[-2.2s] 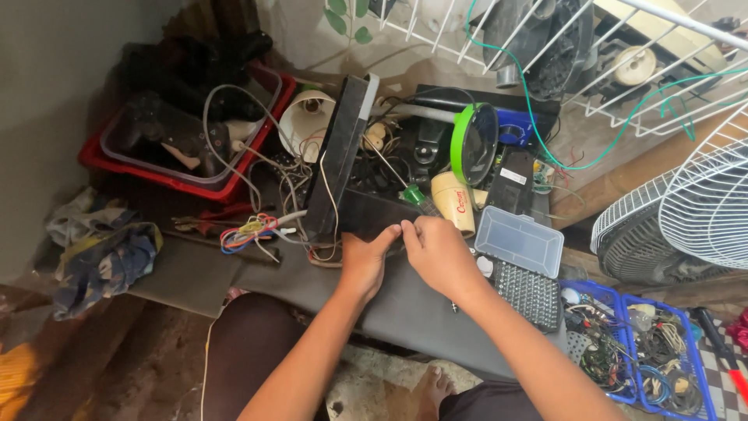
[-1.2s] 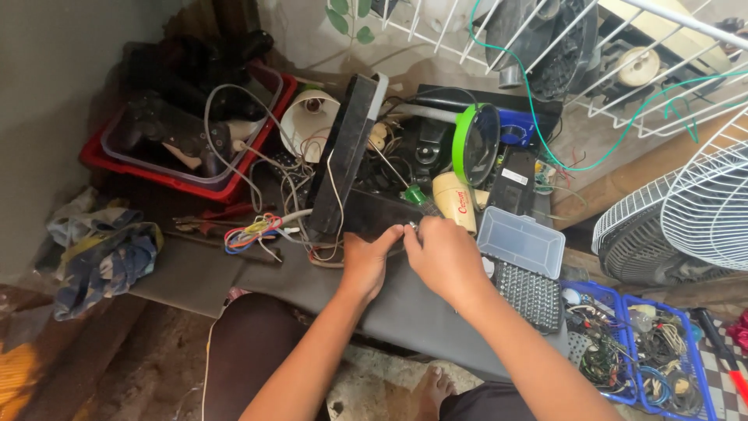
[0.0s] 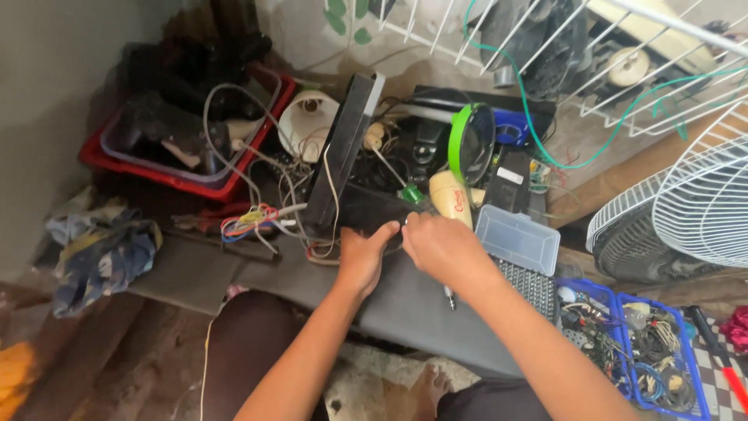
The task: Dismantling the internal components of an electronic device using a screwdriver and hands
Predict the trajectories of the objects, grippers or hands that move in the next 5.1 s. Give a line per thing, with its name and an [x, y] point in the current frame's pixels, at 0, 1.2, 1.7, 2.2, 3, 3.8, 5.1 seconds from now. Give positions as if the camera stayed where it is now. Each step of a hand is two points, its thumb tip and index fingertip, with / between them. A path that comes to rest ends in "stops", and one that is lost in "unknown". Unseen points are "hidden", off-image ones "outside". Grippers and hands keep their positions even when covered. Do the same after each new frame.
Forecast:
right hand: [407, 237]/[422, 237] [402, 226]/[418, 240] [402, 212]/[401, 240] [399, 222]/[424, 244] [407, 220]/[408, 248] [413, 224]/[413, 250] [411, 225]/[413, 254]

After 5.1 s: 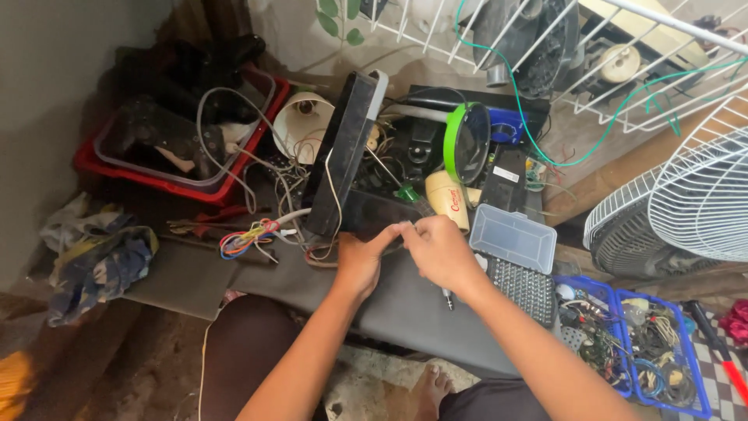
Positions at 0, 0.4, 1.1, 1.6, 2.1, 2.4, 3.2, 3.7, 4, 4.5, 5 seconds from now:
left hand: [413, 225]/[380, 206] [413, 221]/[376, 201] [408, 225]/[374, 207] [404, 227]/[380, 210] [401, 231]/[377, 213] [407, 231]/[380, 214] [403, 227]/[375, 208] [408, 230]/[377, 210] [400, 230]/[376, 212] [399, 233]/[373, 219] [404, 226]/[374, 211]
right hand: [406, 225]/[408, 254] [405, 230]/[421, 243] [404, 225]/[399, 248] [402, 230]/[420, 244] [407, 227]/[421, 251] [411, 231]/[420, 248] [405, 232]/[418, 245] [404, 225]/[413, 253] [404, 233]/[419, 251] [404, 224]/[421, 249] [407, 221]/[404, 249]

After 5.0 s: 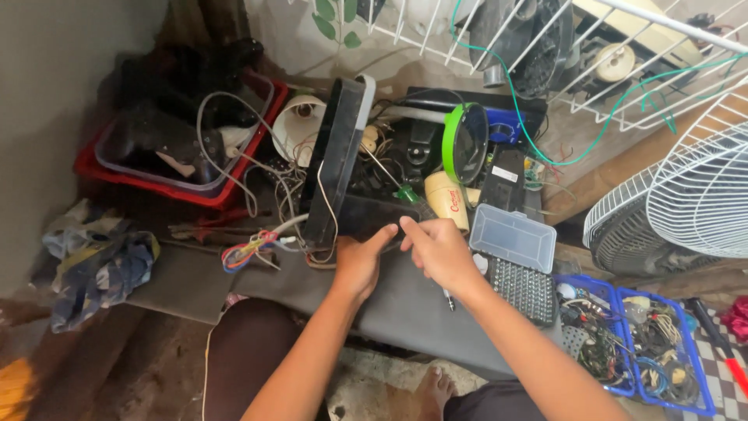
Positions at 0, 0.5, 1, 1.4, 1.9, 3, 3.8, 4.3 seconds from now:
right hand: [406, 221]/[403, 249] [409, 234]/[417, 240] [400, 222]/[412, 250] [399, 220]/[403, 254] [411, 236]/[416, 240] [398, 222]/[398, 245] [398, 222]/[402, 258] [395, 220]/[408, 249]

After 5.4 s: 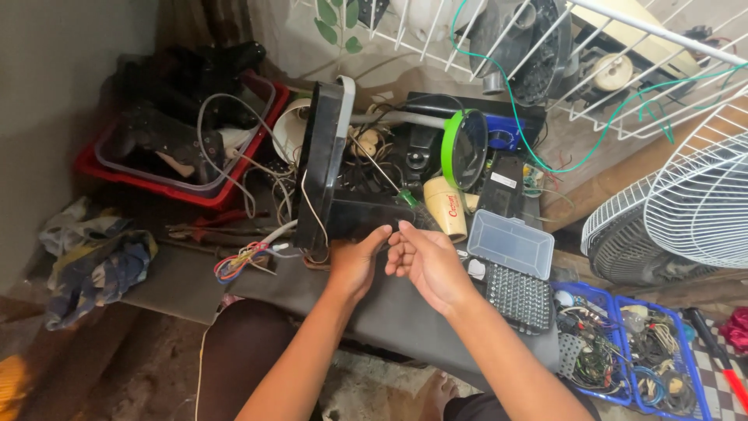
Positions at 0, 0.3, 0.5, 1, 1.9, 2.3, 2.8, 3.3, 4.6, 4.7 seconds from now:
small metal tool: [400, 223] [400, 223] [400, 224] hidden hidden hidden hidden hidden [403, 229] [414, 251]
left hand: [392, 233]/[375, 219] [397, 230]/[378, 214] [398, 230]/[378, 216] [399, 227]/[372, 210] [405, 223]/[370, 200] [400, 226]/[370, 209] [408, 225]/[373, 212] [408, 231]/[379, 221] [407, 227]/[374, 209] [394, 222]/[364, 207]
right hand: [402, 222]/[389, 242] [394, 229]/[411, 249] [392, 227]/[409, 255] [403, 242]/[412, 246] [401, 238]/[415, 241] [399, 223]/[390, 253] [415, 242]/[422, 244] [404, 230]/[396, 253] [403, 249]/[417, 253] [422, 251]/[413, 251]

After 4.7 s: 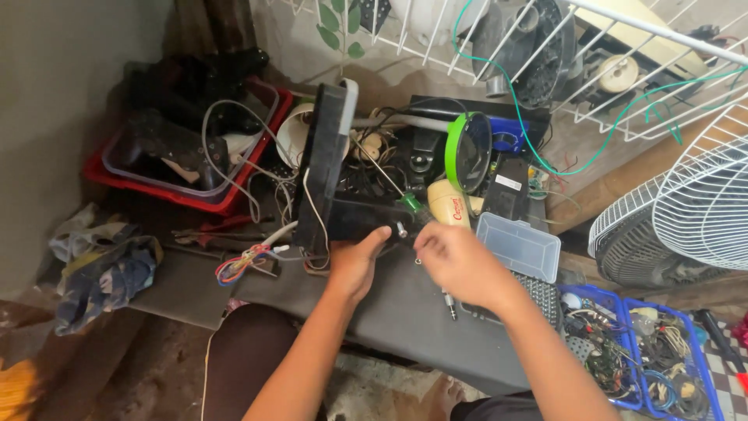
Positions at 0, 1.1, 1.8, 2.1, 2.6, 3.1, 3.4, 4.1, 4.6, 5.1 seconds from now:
small metal tool: [420, 255] [404, 228] [406, 228] [405, 229] hidden hidden hidden [404, 229] [403, 227] hidden
left hand: [400, 226]/[369, 211] [401, 229]/[370, 219] [402, 230]/[376, 221] [402, 230]/[376, 219] [406, 232]/[378, 222] [393, 229]/[374, 216] [398, 232]/[380, 218] [400, 228]/[374, 218] stops
right hand: [428, 255]/[418, 255] [405, 231]/[407, 253] [403, 232]/[399, 249] [401, 234]/[408, 248] [403, 231]/[400, 260] [403, 223]/[387, 250] [402, 230]/[393, 251] [407, 221]/[395, 249] [400, 230]/[411, 262] [404, 224]/[396, 244]

